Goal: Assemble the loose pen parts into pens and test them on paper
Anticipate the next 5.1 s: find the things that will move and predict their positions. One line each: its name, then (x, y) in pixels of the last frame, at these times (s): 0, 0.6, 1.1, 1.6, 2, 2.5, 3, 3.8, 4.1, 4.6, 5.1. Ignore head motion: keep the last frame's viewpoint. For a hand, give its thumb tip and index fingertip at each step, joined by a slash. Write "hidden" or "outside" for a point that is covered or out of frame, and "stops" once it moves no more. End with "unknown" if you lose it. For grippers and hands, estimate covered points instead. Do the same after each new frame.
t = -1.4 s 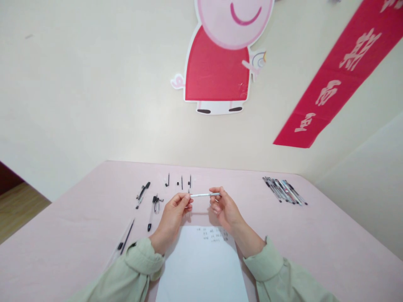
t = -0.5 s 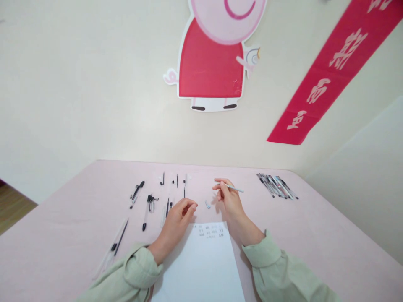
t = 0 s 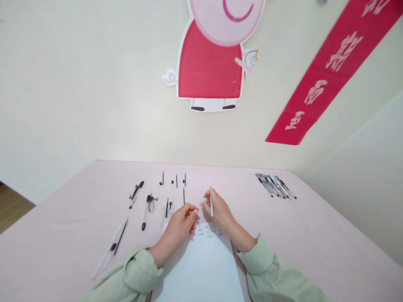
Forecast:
white and light blue pen: (211, 204) (222, 213) (230, 224) (237, 205) (224, 210) (221, 211) stops
light blue pen cap: (197, 221) (199, 237) (205, 268) (199, 252) hidden hidden hidden hidden hidden hidden hidden
white sheet of paper: (198, 261) (198, 261) (198, 261) (213, 249) stops
left hand: (199, 209)/(199, 214) (203, 236)/(204, 247) (209, 266)/(210, 278) (199, 254)/(204, 257) stops
right hand: (205, 205)/(204, 199) (214, 206)/(208, 204) (226, 225)/(221, 225) (227, 198)/(220, 193) (210, 205)/(208, 206) (210, 211)/(211, 215) stops

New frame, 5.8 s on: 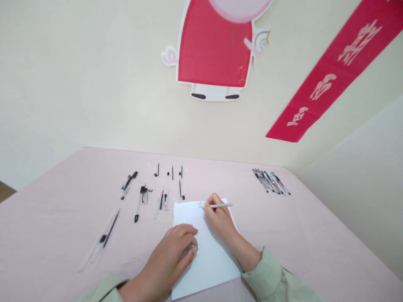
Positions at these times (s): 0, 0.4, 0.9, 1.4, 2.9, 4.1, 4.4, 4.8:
white and light blue pen: (218, 206) (228, 202) (211, 216) (207, 212) (202, 211) (191, 208) (204, 195) (274, 182)
light blue pen cap: hidden hidden (180, 215) (175, 218) (182, 220) (172, 210) (188, 195) hidden
left hand: (193, 249)/(198, 250) (193, 241)/(198, 242) (181, 215)/(181, 214) (182, 215)/(177, 217) (185, 222)/(192, 220) (178, 212)/(176, 208) (181, 216)/(177, 205) (186, 226)/(187, 227)
right hand: (208, 206)/(209, 209) (213, 199)/(214, 203) (205, 210)/(205, 214) (202, 211)/(200, 211) (203, 205)/(198, 210) (206, 206)/(204, 207) (220, 198)/(216, 197) (272, 186)/(269, 185)

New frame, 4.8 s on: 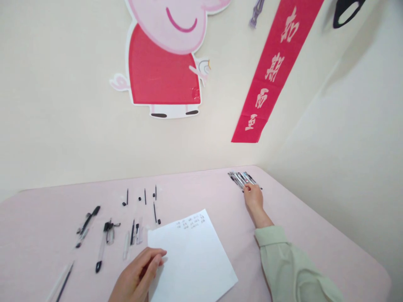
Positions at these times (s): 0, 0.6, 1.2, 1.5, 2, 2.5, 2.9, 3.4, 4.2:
clear pen barrel: hidden hidden hidden hidden (158, 192) (135, 217) (151, 240) (154, 244) (157, 248)
left hand: (160, 258)/(165, 257) (162, 259)/(166, 262) (160, 260)/(165, 269) (159, 260)/(165, 268) (158, 254)/(164, 261) (132, 208)/(138, 212) (149, 221)/(153, 237) (157, 225)/(153, 244) (162, 228)/(158, 246)
right hand: (246, 187)/(243, 187) (242, 186)/(242, 184) (178, 206)/(177, 208) (158, 200)/(162, 201) (164, 199)/(165, 199) (137, 220)/(138, 219) (160, 203)/(161, 202) (163, 202)/(163, 201) (168, 200)/(168, 200)

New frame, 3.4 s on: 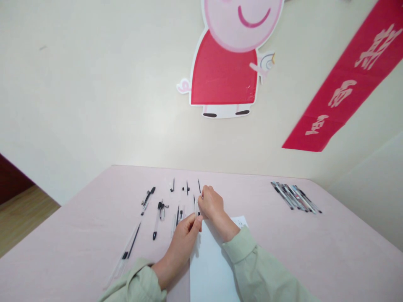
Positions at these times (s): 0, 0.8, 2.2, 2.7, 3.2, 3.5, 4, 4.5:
clear pen barrel: (198, 232) (200, 237) (188, 211) (194, 215) stops
black ink refill: (200, 187) (197, 189) (226, 229) (221, 229) (214, 223) (198, 217) (196, 216) (195, 216)
left hand: (202, 216)/(197, 232) (205, 220)/(200, 235) (195, 210)/(198, 215) (199, 212)/(203, 215) (202, 214)/(207, 217) stops
right hand: (203, 196)/(202, 194) (207, 194)/(206, 195) (244, 239)/(244, 245) (240, 239)/(239, 244) (233, 233)/(232, 237) (218, 224)/(214, 222) (220, 223)/(221, 229) (217, 225)/(217, 229)

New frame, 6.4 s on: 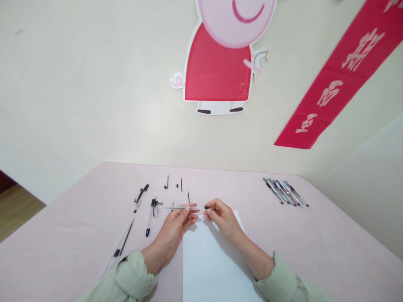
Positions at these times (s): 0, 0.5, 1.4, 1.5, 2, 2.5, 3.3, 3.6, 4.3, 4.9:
right hand: (206, 211)/(206, 209) (206, 213)/(204, 211) (206, 211)/(205, 215) (205, 214)/(205, 216) (205, 212)/(207, 217) (206, 210)/(208, 222) (206, 210)/(209, 224) (205, 212)/(208, 222) stops

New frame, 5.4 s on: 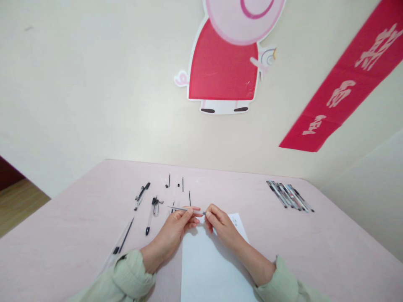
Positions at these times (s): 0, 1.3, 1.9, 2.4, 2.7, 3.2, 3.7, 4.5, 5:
clear pen barrel: (186, 210) (189, 213) (197, 229) (233, 219) (235, 219) (232, 225) stops
black ink refill: (186, 210) (189, 213) (197, 229) (233, 219) (235, 219) (232, 225) stops
black pen end plug: (204, 213) (194, 232) (195, 251) (246, 227) (249, 221) (247, 228) (243, 225) stops
left hand: (195, 209)/(200, 211) (194, 209)/(198, 220) (202, 223)/(206, 238) (206, 245)/(210, 248) (204, 248)/(207, 244) stops
right hand: (205, 211)/(209, 223) (211, 191)/(211, 190) (216, 224)/(207, 213) (223, 210)/(216, 207) (222, 209)/(218, 216) (218, 222)/(219, 225) stops

